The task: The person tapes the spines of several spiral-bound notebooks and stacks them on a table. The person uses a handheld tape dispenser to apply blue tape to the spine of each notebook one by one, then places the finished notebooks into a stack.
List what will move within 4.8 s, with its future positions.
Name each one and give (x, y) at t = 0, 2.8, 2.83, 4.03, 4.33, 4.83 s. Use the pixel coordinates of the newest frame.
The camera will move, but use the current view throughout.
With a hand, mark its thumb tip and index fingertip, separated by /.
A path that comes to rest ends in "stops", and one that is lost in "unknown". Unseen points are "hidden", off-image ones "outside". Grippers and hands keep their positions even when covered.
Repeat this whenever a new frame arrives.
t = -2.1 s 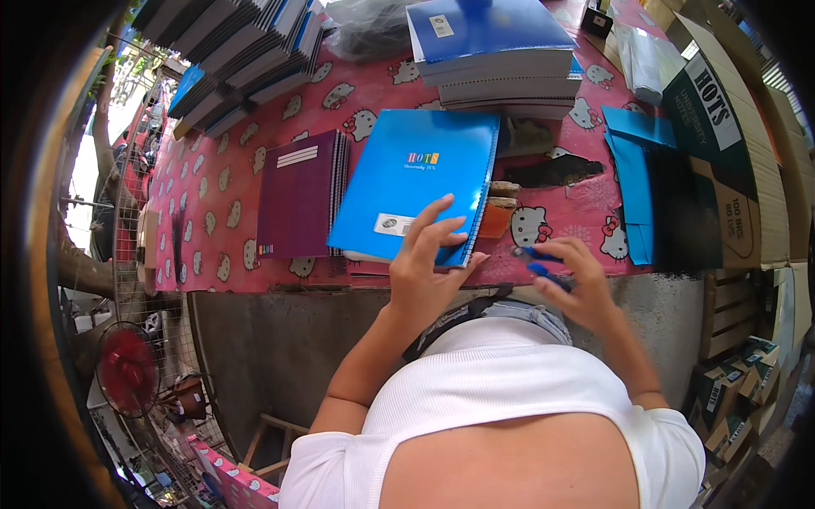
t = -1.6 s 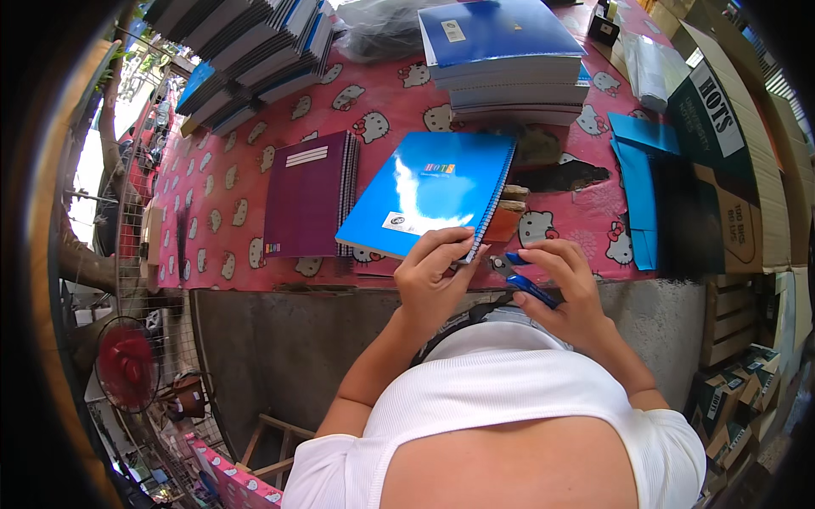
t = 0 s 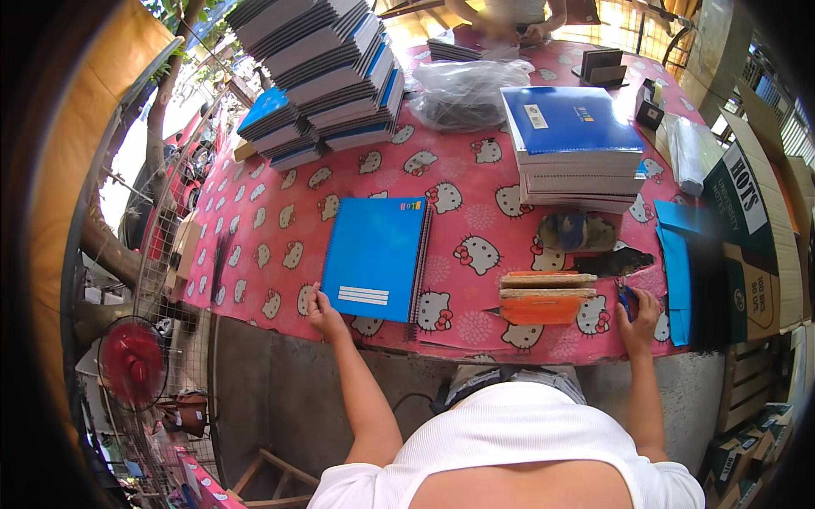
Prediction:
dark blue notebook: (570, 121) (576, 117) (576, 118) (579, 214) (562, 260) (561, 271)
left hand: (316, 290)/(316, 282) (545, 311)/(555, 275) (543, 311)/(555, 276) (510, 242)/(511, 226) (502, 270)/(489, 262) (505, 277)/(491, 255)
right hand: (621, 306)/(636, 289) (524, 154)/(510, 151) (525, 153)/(510, 150) (659, 231)/(714, 194) (611, 283)/(614, 266) (589, 289)/(588, 278)

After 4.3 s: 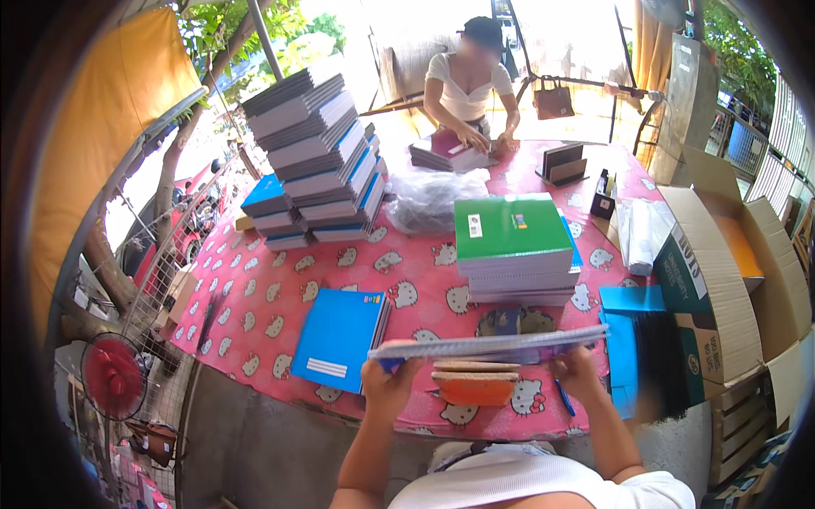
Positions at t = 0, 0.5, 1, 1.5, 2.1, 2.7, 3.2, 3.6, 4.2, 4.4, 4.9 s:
dark blue notebook: (486, 349) (493, 358) (479, 365) (473, 362) stops
black spiral binding coil: hidden hidden hidden (646, 343) (588, 342) (589, 353) (589, 351) (590, 354) stops
left hand: (422, 355)/(413, 348) (432, 362)/(421, 343) (434, 365)/(396, 333) (534, 366)/(531, 350) (536, 365)/(531, 354) (539, 367)/(531, 356) (541, 361)/(532, 347) (535, 364)/(538, 353) (546, 363)/(543, 355) (538, 367)/(543, 357) (531, 371)/(541, 361)
right hand: (541, 367)/(543, 353) (528, 374)/(525, 365) (520, 397)/(534, 367) (630, 332)/(640, 332) (575, 347)/(573, 328) (552, 361)/(547, 351) (558, 361)/(554, 347) (557, 365)/(562, 348) (557, 362)/(560, 353) (557, 359)/(560, 349) (550, 361)/(555, 352)

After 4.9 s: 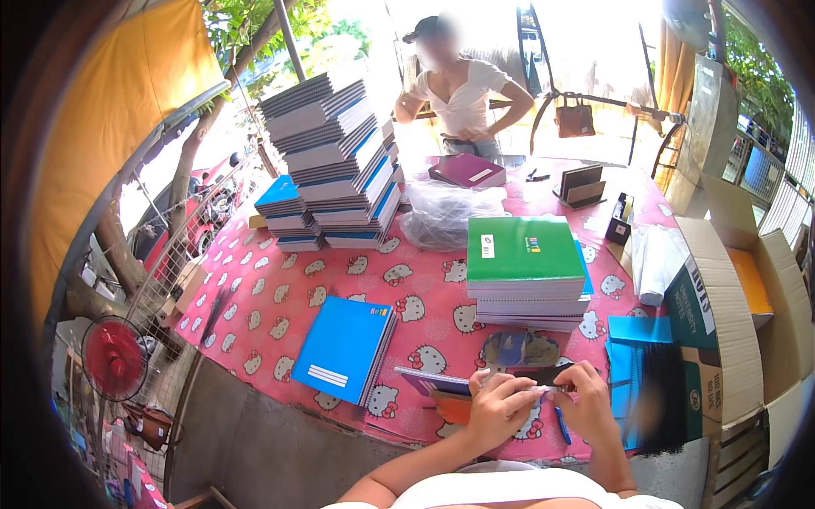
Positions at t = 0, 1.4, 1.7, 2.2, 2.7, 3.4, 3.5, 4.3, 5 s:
camouflage slipper with blue strap: (520, 349) (520, 349) (520, 349) (520, 349) (519, 342) (523, 360) (561, 343) (482, 353) (458, 342)
black spiral binding coil: (588, 391) (584, 394) (580, 390) (566, 394) (560, 392) (564, 391) (563, 388) (555, 391) (527, 382)
left hand: (531, 398)/(542, 390) (528, 397)/(527, 382) (522, 394)/(522, 378) (523, 397)/(521, 380) (516, 400)/(503, 386) (516, 394)/(496, 368) (500, 390)/(475, 366) (461, 387)/(440, 371) (426, 375)/(395, 348)
right hand: (551, 390)/(557, 383) (544, 391)/(551, 385) (537, 386)/(549, 383) (543, 390)/(548, 377) (527, 358)/(533, 343) (537, 370)/(531, 345) (549, 371)/(542, 340) (505, 363)/(493, 337) (480, 363)/(464, 335)

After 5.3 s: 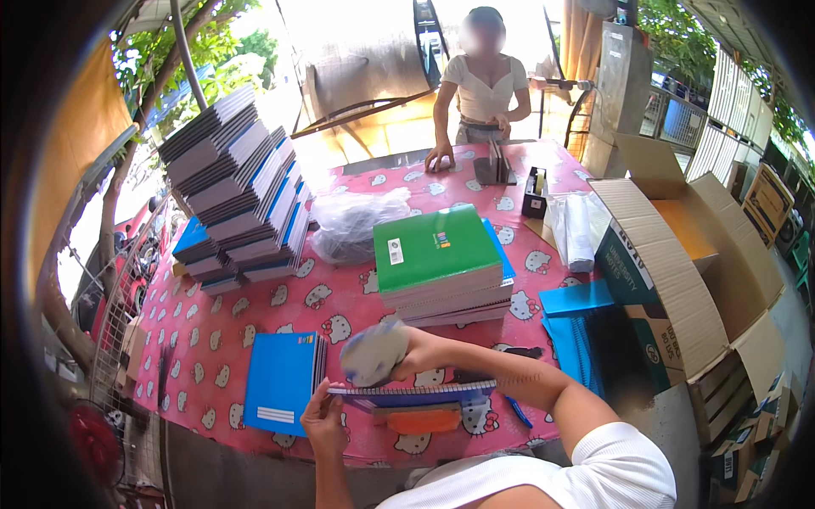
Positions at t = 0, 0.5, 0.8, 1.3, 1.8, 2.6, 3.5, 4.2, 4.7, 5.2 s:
dark blue notebook: (413, 397) (416, 397) (421, 386) (383, 414) (387, 408) (391, 406) (304, 403) (289, 383) (277, 381) (277, 381)
green notebook: (436, 247) (436, 247) (436, 247) (436, 247) (436, 247) (436, 247) (436, 247) (436, 247) (434, 245) (386, 337)
blue-handled pliers: (517, 408) (517, 408) (514, 400) (518, 397) (468, 446) (463, 461) (533, 419) stops
camouflage slipper with blue strap: (376, 351) (436, 355) stops
black spiral binding coil: (443, 387) (431, 388) (432, 370) (440, 403) (445, 402) (450, 399) hidden (338, 399) (310, 383) (310, 383)
left hand: (340, 397)/(327, 380) (341, 396)/(335, 383) (351, 384)/(345, 378) (431, 444)/(417, 437) (440, 439)/(422, 433) (435, 435)/(431, 430) (259, 403)/(239, 395) (238, 420)/(259, 412) (220, 407)/(221, 404) (373, 376)/(363, 362)
right hand: (394, 376)/(369, 351) (451, 373)/(442, 339) (510, 418)/(519, 383) (520, 405)/(525, 376) (470, 456)/(469, 423) (478, 447)/(458, 458) (351, 372)/(305, 365) (310, 335)/(314, 325) (391, 297)/(378, 278) (392, 405)/(368, 393)

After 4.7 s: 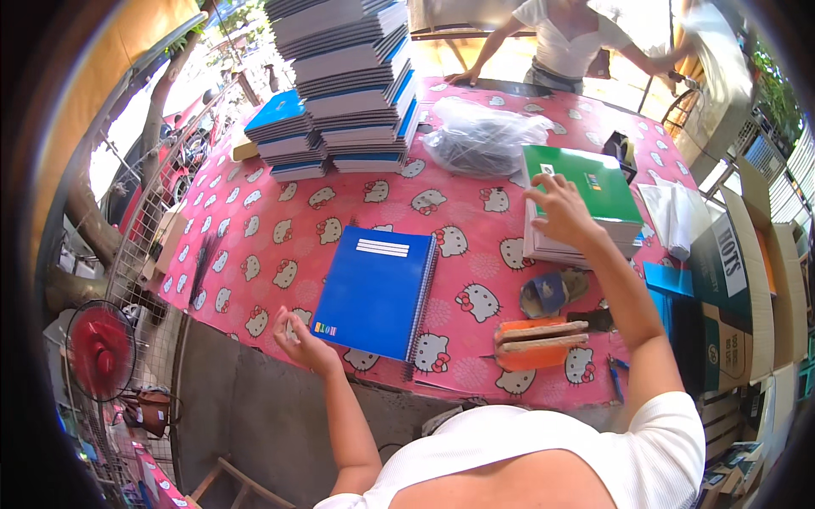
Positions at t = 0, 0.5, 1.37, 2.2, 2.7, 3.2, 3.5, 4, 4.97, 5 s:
green notebook: (583, 185) (554, 265) (568, 334) (548, 340) (548, 336) stops
black spiral binding coil: hidden hidden hidden hidden (674, 324) (648, 351) stops
left hand: (289, 317)/(290, 313) (523, 306)/(522, 287) (550, 356)/(538, 343) (606, 353)/(604, 311) (606, 343)/(604, 333) (609, 350)/(605, 339) (610, 349)/(603, 339) (610, 350)/(603, 343) (612, 341)/(608, 333) (613, 341)/(609, 333)
right hand: (534, 223)/(524, 200) (545, 342)/(533, 325) (575, 334)/(576, 325) (600, 340)/(607, 337) (660, 315)/(663, 310) (624, 335)/(621, 327) (623, 338)/(626, 327) (619, 352)/(622, 341) (618, 346)/(625, 332) (618, 346)/(625, 332)

